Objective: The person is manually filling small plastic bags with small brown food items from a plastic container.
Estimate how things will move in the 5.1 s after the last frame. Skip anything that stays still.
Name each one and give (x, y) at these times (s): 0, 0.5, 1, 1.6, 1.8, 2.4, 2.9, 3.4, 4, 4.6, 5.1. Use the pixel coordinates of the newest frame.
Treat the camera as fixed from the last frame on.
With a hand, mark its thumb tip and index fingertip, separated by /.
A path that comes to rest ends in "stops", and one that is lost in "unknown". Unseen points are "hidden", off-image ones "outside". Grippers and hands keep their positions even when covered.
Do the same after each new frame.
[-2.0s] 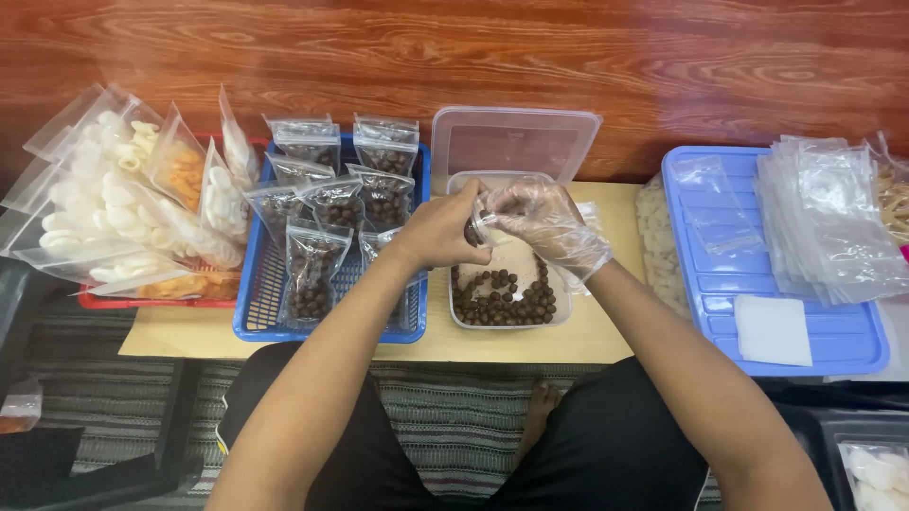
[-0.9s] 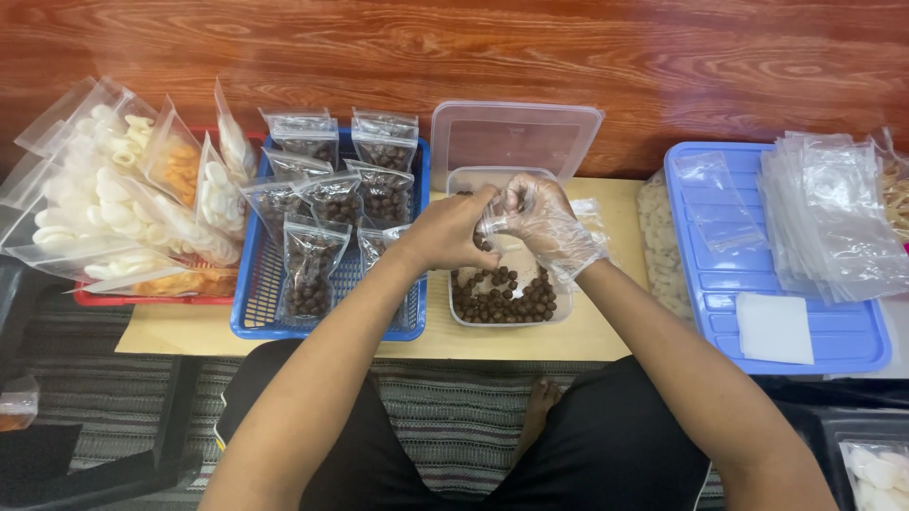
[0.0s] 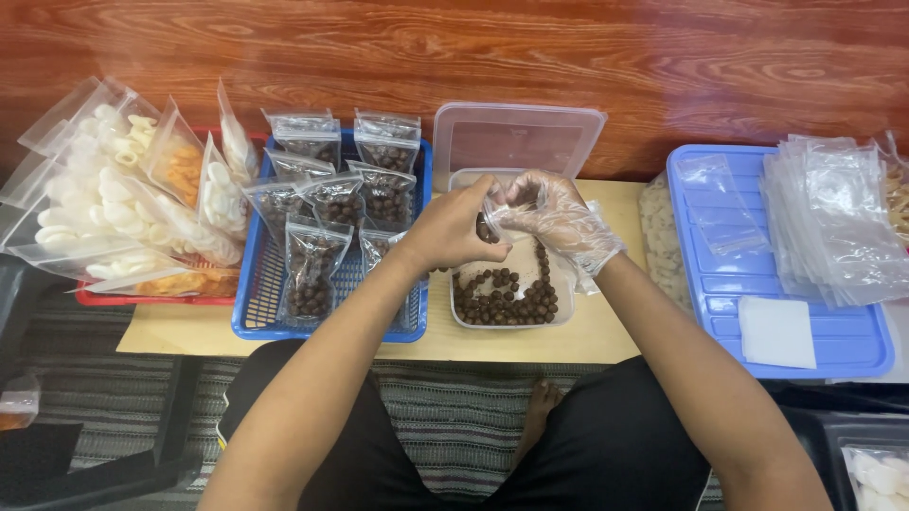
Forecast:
small clear zip bag of brown balls: (487, 224) (475, 217) (468, 222) (467, 223) (469, 223) (476, 227) (478, 230) (481, 238) (481, 226) (487, 237) (488, 236)
left hand: (503, 253)/(500, 205) (488, 253)/(469, 191) (480, 260)/(470, 196) (476, 255)/(475, 189) (477, 259)/(476, 176) (491, 263)/(488, 173) (495, 265)/(493, 171) (496, 274)/(500, 181) (519, 234)/(494, 169) (517, 230)/(511, 207) (524, 195)/(521, 193)
right hand: (490, 221)/(506, 197) (504, 216)/(499, 210) (480, 292)/(475, 267) (482, 277)/(492, 256) (501, 234)/(501, 217) (483, 214)/(493, 198) (483, 214)/(493, 211) (476, 231)/(493, 217) (506, 186)/(513, 175) (515, 188)/(517, 167) (512, 200)/(511, 173)

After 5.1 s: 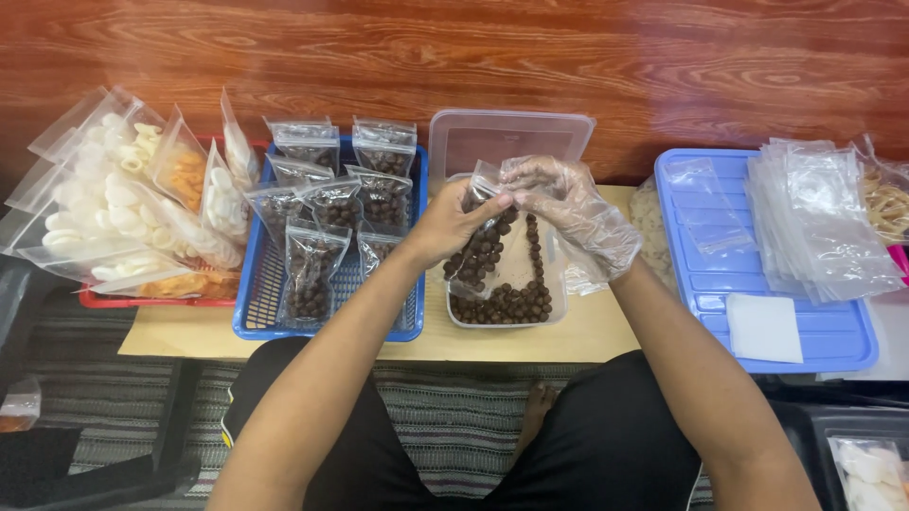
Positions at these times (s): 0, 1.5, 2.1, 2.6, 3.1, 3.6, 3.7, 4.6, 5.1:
left hand: (515, 195)/(512, 193) (505, 199)/(496, 191) (501, 195)/(489, 189) (500, 206)/(493, 197) (490, 191)/(490, 182) (494, 194)/(495, 192) (492, 195)/(494, 193) (467, 163)/(494, 168) (442, 161)/(511, 198)

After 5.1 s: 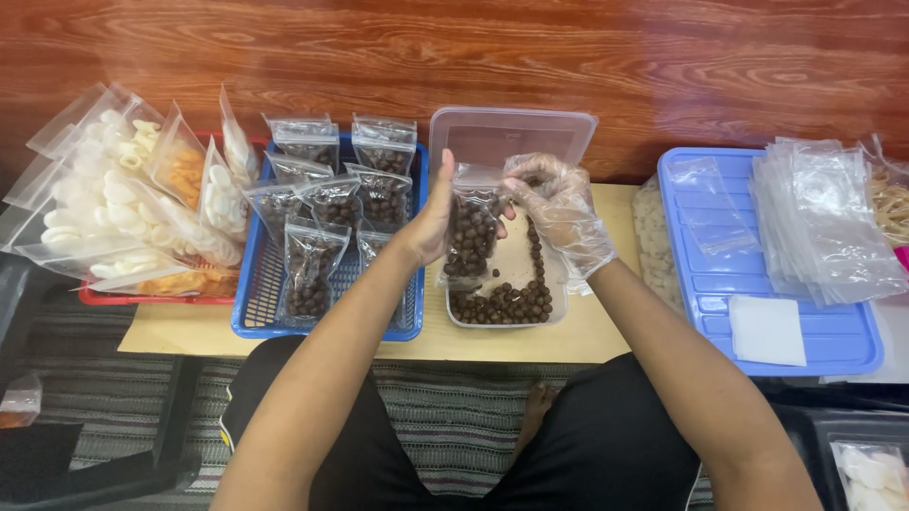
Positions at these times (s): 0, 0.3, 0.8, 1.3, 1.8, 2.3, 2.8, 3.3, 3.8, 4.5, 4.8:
small clear zip bag of brown balls: (472, 230) (468, 229) (471, 235) (470, 234) (468, 238) (471, 243) (475, 225) (482, 210) (493, 189) (483, 183) (479, 196)
left hand: (441, 161)/(511, 198) (459, 167)/(498, 203) (471, 174)/(504, 200) (466, 169)/(505, 189) (484, 181)/(509, 195) (486, 193)/(503, 236) (495, 254)/(496, 224) (499, 261)/(507, 240) (518, 242)/(490, 167) (507, 217)/(491, 150) (513, 229)/(501, 163)
right hand: (492, 186)/(497, 173) (492, 192)/(498, 168) (491, 191)/(492, 166) (487, 196)/(480, 177) (483, 202)/(484, 195) (493, 211)/(490, 218) (502, 197)/(508, 204) (510, 179)/(512, 181) (522, 165)/(530, 174) (496, 191)/(496, 182) (488, 219)/(486, 207)

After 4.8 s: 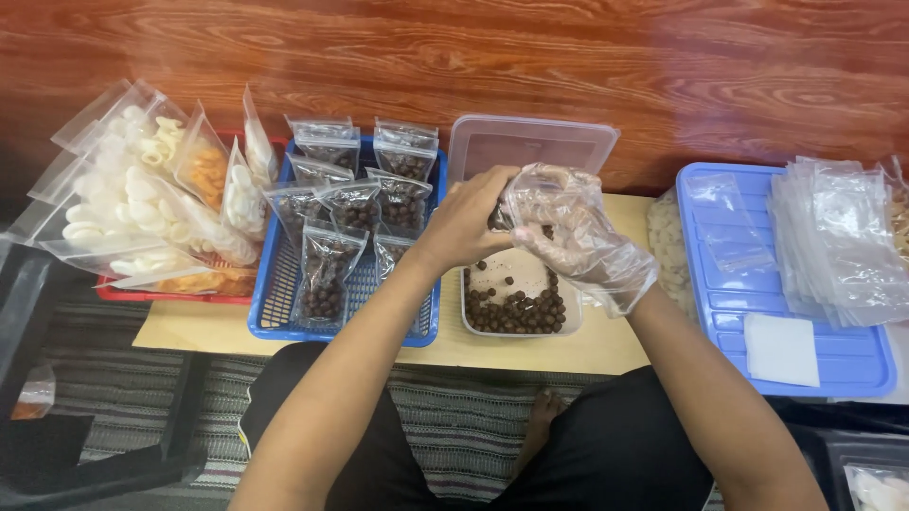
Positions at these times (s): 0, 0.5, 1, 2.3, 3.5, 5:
small clear zip bag of brown balls: (503, 207) (498, 222) (486, 226) (473, 222) (488, 229) (490, 231)
left hand: (535, 242)/(526, 175) (539, 260)/(525, 193) (514, 260)/(505, 199) (497, 250)/(491, 189) (511, 262)/(511, 204) (518, 265)/(516, 203)
right hand: (511, 232)/(510, 219) (519, 237)/(525, 226) (522, 227)/(504, 218) (481, 303)/(467, 284) (517, 240)/(511, 209) (519, 240)/(493, 234)

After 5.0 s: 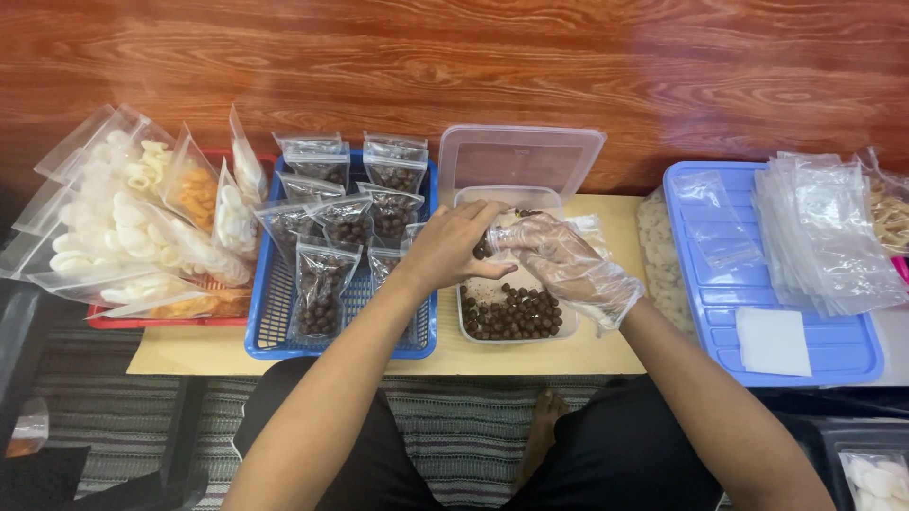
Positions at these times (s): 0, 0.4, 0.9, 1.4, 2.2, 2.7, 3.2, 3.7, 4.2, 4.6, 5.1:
left hand: (516, 274)/(511, 213) (513, 256)/(500, 200) (509, 260)/(498, 199) (510, 260)/(497, 198) (519, 274)/(503, 213) (516, 267)/(496, 208) (512, 270)/(497, 208) (513, 269)/(497, 209) (514, 270)/(501, 211) (517, 278)/(505, 215) (518, 281)/(507, 215)
right hand: (516, 250)/(490, 245) (533, 224)/(520, 216) (494, 304)/(496, 292) (510, 278)/(510, 267) (502, 234)/(507, 233) (528, 204)/(530, 209) (525, 310)/(514, 298) (512, 309)/(513, 301) (530, 229)/(540, 209) (502, 242)/(509, 233) (498, 251)/(500, 240)

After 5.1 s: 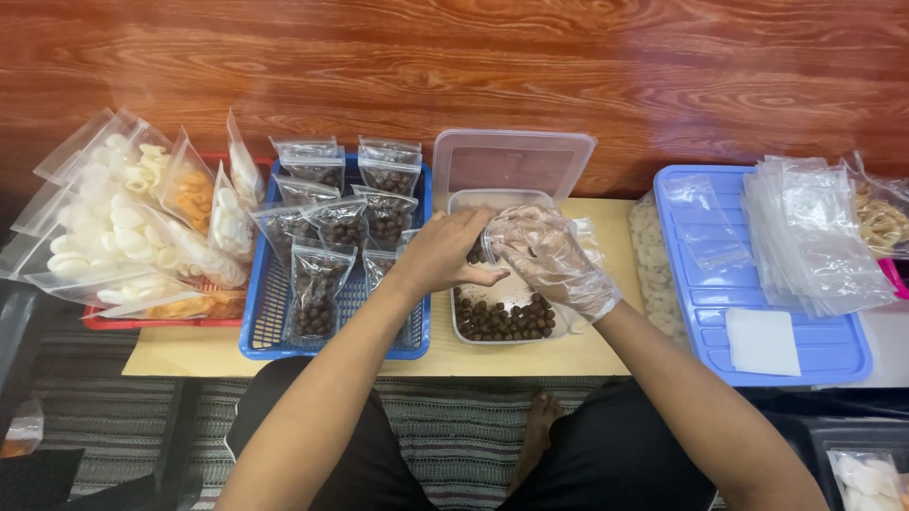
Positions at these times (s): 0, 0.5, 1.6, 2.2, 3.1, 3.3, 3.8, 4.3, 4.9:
left hand: (509, 281)/(498, 216) (510, 280)/(498, 220) (512, 276)/(500, 218) (511, 277)/(499, 217) (508, 284)/(499, 225) (507, 287)/(498, 226) (516, 277)/(498, 219) (512, 263)/(489, 208) (511, 261)/(485, 208)
right hand: (490, 251)/(491, 240) (506, 260)/(498, 258) (508, 251)/(505, 243) (500, 252)/(496, 239) (499, 264)/(492, 267) (498, 263)/(498, 264) (512, 253)/(510, 236) (527, 266)/(527, 253) (532, 241)/(512, 224)

